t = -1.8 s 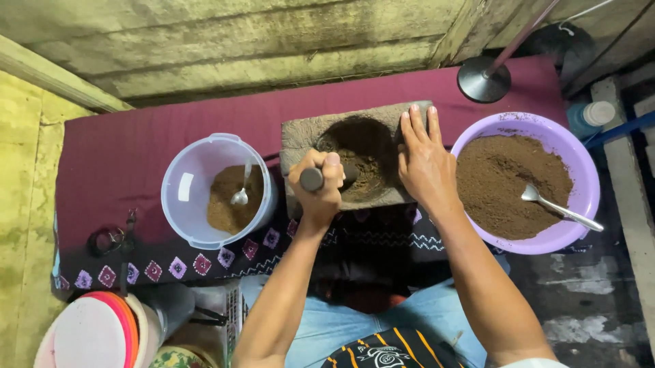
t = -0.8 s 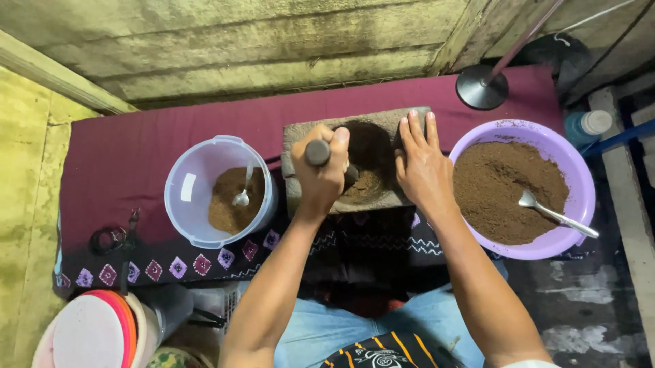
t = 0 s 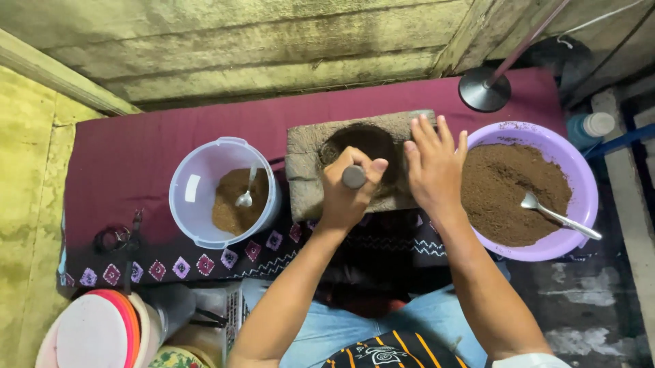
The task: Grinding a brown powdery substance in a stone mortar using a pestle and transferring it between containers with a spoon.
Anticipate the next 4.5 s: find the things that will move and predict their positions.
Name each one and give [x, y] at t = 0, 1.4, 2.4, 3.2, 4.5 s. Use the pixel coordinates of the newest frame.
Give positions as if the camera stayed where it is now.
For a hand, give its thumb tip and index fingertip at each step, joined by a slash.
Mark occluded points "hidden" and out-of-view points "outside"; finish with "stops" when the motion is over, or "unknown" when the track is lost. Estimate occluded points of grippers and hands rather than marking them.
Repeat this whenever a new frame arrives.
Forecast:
dark cylindrical pestle: [356, 176] [354, 182] [373, 177] [376, 186] [347, 176]
left hand: [385, 162]/[368, 168] [326, 119]/[317, 124] [315, 135]/[302, 120] [308, 136]/[300, 123] [309, 135]/[303, 121]
right hand: [411, 148]/[413, 118] [352, 151]/[361, 175] [387, 146]/[393, 169] [389, 159]/[396, 182] [345, 145]/[355, 171]

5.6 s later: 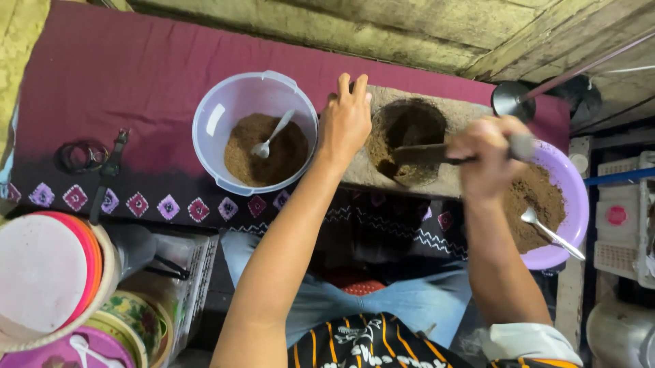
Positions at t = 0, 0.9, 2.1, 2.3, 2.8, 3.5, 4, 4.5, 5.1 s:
dark cylindrical pestle: [455, 152] [479, 146] [447, 149] [442, 165] [442, 162] [472, 160] [497, 156] [466, 145] [447, 155]
right hand: [477, 128]/[482, 147] [499, 119]/[492, 150] [460, 131]/[455, 158] [445, 143]/[446, 171] [456, 143]/[454, 168] [496, 140]/[490, 165] [517, 135]/[513, 163] [481, 122]/[475, 147] [459, 129]/[456, 155]

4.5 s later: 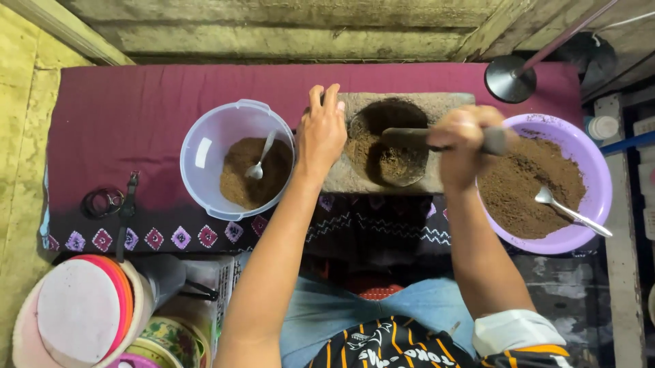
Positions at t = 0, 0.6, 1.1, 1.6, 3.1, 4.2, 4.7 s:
dark cylindrical pestle: [440, 139] [422, 152] [419, 138] [444, 137] [425, 174] [436, 134] [442, 147]
right hand: [450, 114]/[450, 140] [427, 125]/[432, 151] [414, 118]/[415, 148] [450, 114]/[449, 140] [414, 157]/[426, 184] [444, 97]/[444, 129] [448, 121]/[451, 150]

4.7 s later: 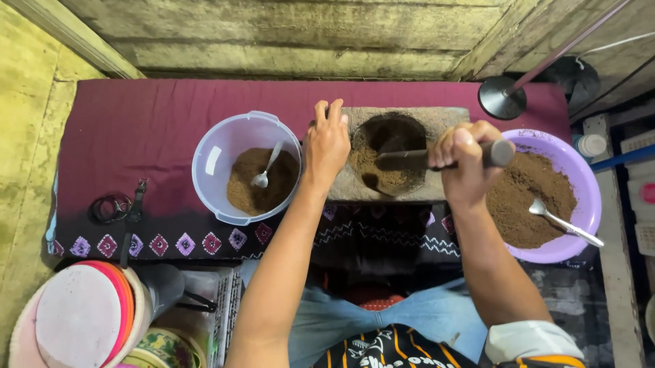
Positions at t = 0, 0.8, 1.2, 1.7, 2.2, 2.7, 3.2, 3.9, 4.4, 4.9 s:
dark cylindrical pestle: [440, 157] [433, 164] [425, 158] [446, 169] [412, 157] [429, 173] [428, 162] [423, 150] [409, 166] [385, 179]
left hand: [343, 121]/[342, 107] [344, 121]/[342, 107] [344, 121]/[342, 107] [344, 120]/[341, 107] [344, 121]/[342, 106] [346, 122]/[344, 107] [345, 121]/[343, 108] [344, 121]/[342, 109] [344, 122]/[341, 106] [404, 151]/[396, 133]
right hand: [446, 133]/[449, 161] [434, 139]/[436, 169] [422, 130]/[427, 159] [454, 146]/[456, 170] [412, 128]/[408, 159] [436, 140]/[430, 170] [437, 132]/[436, 160] [428, 118]/[428, 147] [405, 135]/[403, 161] [437, 144]/[430, 127]

